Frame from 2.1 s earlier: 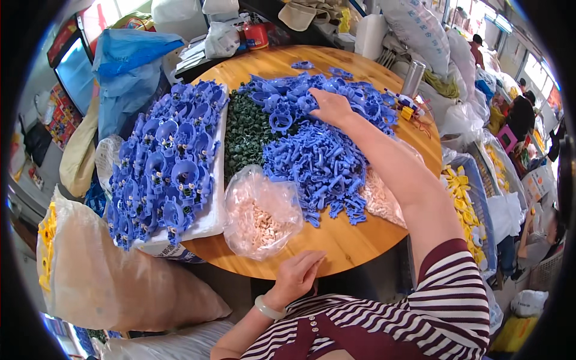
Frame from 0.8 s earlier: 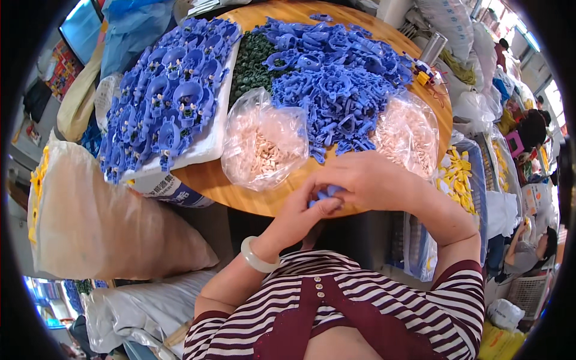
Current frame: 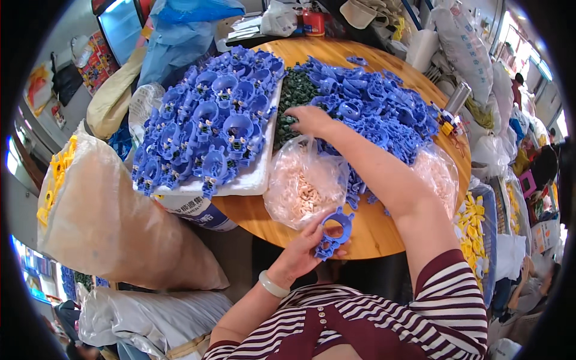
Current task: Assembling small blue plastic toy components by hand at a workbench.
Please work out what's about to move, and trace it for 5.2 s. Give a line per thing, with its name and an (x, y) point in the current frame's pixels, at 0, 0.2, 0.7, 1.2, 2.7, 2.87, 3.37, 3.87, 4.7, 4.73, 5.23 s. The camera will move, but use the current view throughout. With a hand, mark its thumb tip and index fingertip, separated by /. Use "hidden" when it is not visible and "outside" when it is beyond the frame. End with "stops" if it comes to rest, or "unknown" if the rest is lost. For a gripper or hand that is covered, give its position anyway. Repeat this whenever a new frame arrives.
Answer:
blue ring-shaped toy shell: (334, 234) (331, 235) (329, 228) (346, 226) (350, 226) (350, 223) (339, 221) (343, 220) stops
small dark green plastic insert: hidden hidden (325, 131) (354, 237) (348, 248) (349, 243) hidden hidden (346, 236) stops
left hand: (320, 227)/(335, 210) (318, 230)/(332, 213) (315, 226)/(326, 204) (332, 228)/(337, 206) (341, 230)/(346, 211) (340, 226)/(347, 209) (328, 226)/(338, 215) (336, 226)/(339, 210) (343, 231)/(340, 199) (344, 232)/(340, 199) (331, 225)/(337, 203)
right hand: (292, 127)/(287, 115) (291, 140)/(291, 132) (327, 124)/(321, 122) (362, 236)/(357, 229) (354, 254)/(350, 242) (356, 249)/(352, 236) (346, 255)/(351, 248) (354, 256)/(348, 248) (355, 251)/(351, 243) (355, 251)/(351, 243) (370, 232)/(366, 225)

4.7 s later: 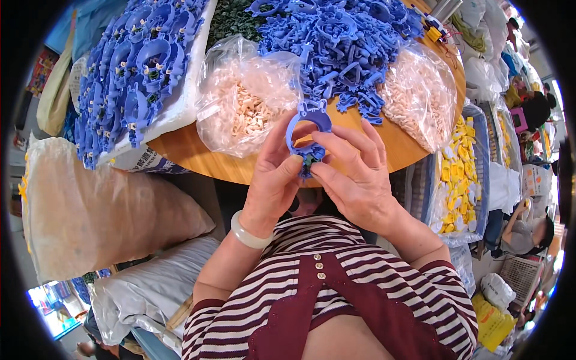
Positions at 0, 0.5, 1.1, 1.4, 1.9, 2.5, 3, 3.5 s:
blue ring-shaped toy shell: (309, 140) (306, 143) (239, 178) (243, 170) (268, 172) (290, 159) (301, 155) (304, 156)
small dark green plastic insert: (309, 161) (306, 164) (246, 199) (250, 190) (271, 192) (292, 179) (302, 174) (305, 177)
small pale pink plastic link: hidden hidden hidden hidden hidden (326, 123) (329, 149) (323, 157)
small pale pink plastic link: hidden hidden hidden hidden (310, 127) (326, 138) stops
left hand: (303, 155)/(296, 110) (286, 147)/(295, 116) (224, 195)/(230, 155) (225, 185)/(236, 150) (250, 182)/(261, 148) (273, 167)/(282, 136) (283, 162)/(293, 130) (287, 163)/(296, 131)
right hand: (327, 179)/(319, 169) (343, 153)/(337, 142) (254, 125)/(256, 121) (267, 111)/(256, 104) (317, 130)/(310, 121) (337, 131)/(332, 124) (342, 156)/(333, 145) (337, 161)/(331, 151)

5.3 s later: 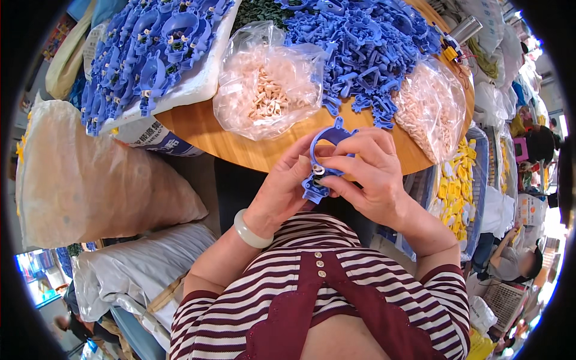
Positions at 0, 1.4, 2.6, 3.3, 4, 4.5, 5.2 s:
blue ring-shaped toy shell: (325, 162) (325, 160) (319, 154) (320, 158) (319, 151) stops
small pale pink plastic link: (318, 169) (317, 173) (313, 171) (314, 174) (310, 167) (308, 163) (305, 163)
left hand: (302, 154)/(326, 132) (312, 168)/(318, 127) (313, 176)/(307, 123) (315, 183)/(304, 125) (310, 169)/(307, 121) (295, 157)/(312, 125) (295, 151)/(312, 130)
right hand: (331, 181)/(331, 163) (334, 178)/(336, 169) (322, 178)/(328, 174) (327, 175)/(330, 173) (321, 171)/(326, 169) (325, 173)/(325, 165) (453, 123)/(454, 115)

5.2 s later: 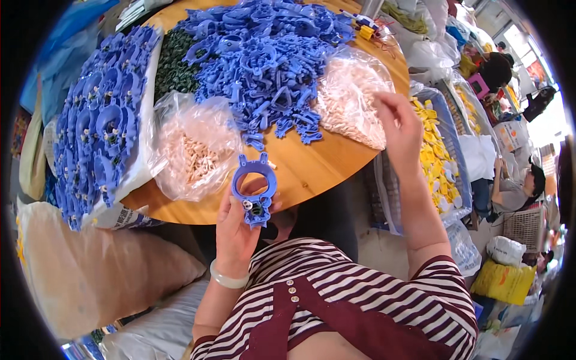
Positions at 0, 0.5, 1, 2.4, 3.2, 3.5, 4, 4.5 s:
blue ring-shaped toy shell: (255, 191) (244, 187) (246, 185) (260, 181) (265, 188) (266, 188) (266, 189) (266, 183)
small pale pink plastic link: (248, 204) (236, 201) (239, 199) (253, 194) (257, 196) stops
small pale pink plastic link: hidden hidden hidden (301, 178) (270, 198) (270, 201) (272, 202) (273, 196)
left hand: (232, 198)/(245, 171) (222, 194)/(236, 169) (223, 192)/(237, 167) (236, 185)/(252, 163) (239, 184)/(259, 165) stops
right hand: (379, 104)/(378, 95) (371, 99)/(368, 93) (377, 102)/(373, 95) (311, 177)/(304, 168) (289, 192)/(274, 194) (288, 202)/(277, 203) (292, 205)/(282, 207) (287, 205)/(280, 192)

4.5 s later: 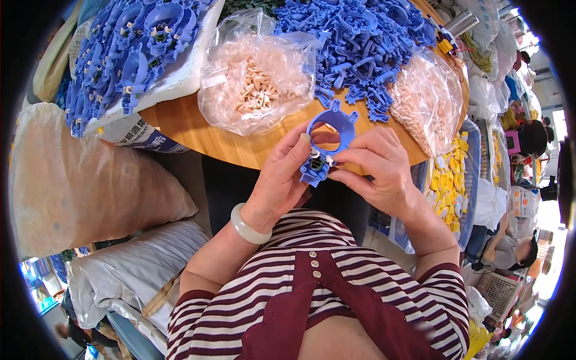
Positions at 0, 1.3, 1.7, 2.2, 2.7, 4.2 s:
blue ring-shaped toy shell: (326, 144) (326, 149) (325, 150) (325, 153) (324, 150) (353, 160)
small dark green plastic insert: (316, 165) (327, 169) (326, 170) (325, 172) (324, 173) hidden
small pale pink plastic link: (314, 153) (322, 166) (322, 168) (322, 170) (321, 168) hidden
left hand: (303, 135)/(324, 121) (322, 167)/(317, 117) unknown
right hand: (339, 174)/(341, 158) (341, 167)/(344, 162) (342, 170)/(344, 162) (341, 173)/(342, 166) (338, 170)/(340, 162) (368, 144)/(360, 134)

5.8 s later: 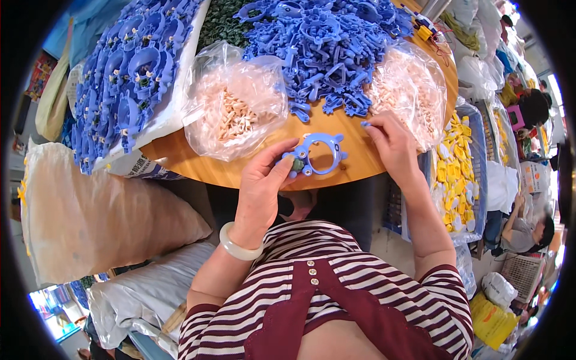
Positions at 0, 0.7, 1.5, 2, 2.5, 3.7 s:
small dark green plastic insert: (298, 165) (302, 168) (306, 169) (308, 170) (307, 170) (300, 170)
small blue plastic toy arm: (365, 124) (322, 170) (323, 164) (323, 163) (325, 159) (318, 159)
left hand: (289, 157)/(295, 140) (296, 163)/(299, 144) (301, 167)/(302, 147) (302, 169)/(303, 150) (301, 167)/(303, 148) (295, 167)/(295, 145)
right hand: (368, 129)/(369, 125) (336, 176)/(333, 165) (333, 167)/(330, 155) (331, 162)/(328, 150) (322, 168)/(318, 151) (322, 120)/(316, 112)

